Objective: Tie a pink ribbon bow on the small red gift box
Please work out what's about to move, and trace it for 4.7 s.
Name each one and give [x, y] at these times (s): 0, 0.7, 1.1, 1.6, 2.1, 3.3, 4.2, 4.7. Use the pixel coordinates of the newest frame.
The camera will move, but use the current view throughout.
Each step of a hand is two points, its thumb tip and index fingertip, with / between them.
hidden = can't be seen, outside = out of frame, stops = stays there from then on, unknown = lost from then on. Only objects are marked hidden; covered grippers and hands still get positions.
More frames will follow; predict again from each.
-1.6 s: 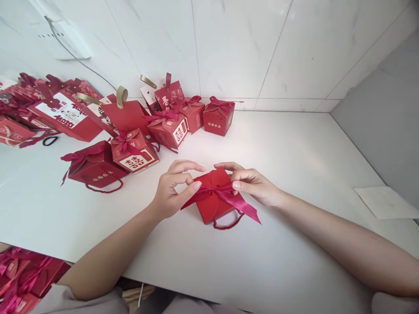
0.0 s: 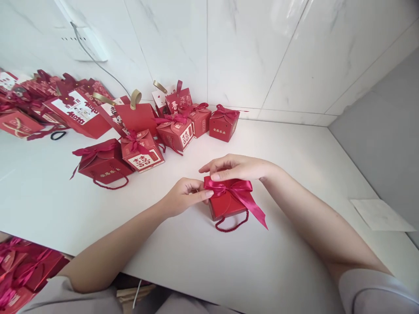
small red gift box: [227, 200] [228, 199] [228, 197] [228, 202] [227, 198] [220, 190] [214, 186] [214, 186]
pink satin ribbon: [228, 188] [231, 191] [230, 191] [230, 195] [229, 194] [221, 179] [214, 176] [214, 180]
left hand: [213, 193]/[209, 201] [212, 188]/[208, 202] [209, 188]/[206, 202] [211, 189]/[206, 203] [210, 192]/[205, 204] [203, 180]/[198, 194] [216, 220]/[201, 216] [208, 185]/[203, 157]
right hand: [214, 179]/[212, 184] [223, 178]/[222, 185] [223, 171]/[210, 177] [230, 202]/[246, 196] [224, 173]/[211, 176] [217, 164]/[205, 166] [212, 167]/[204, 171] [222, 164]/[225, 168]

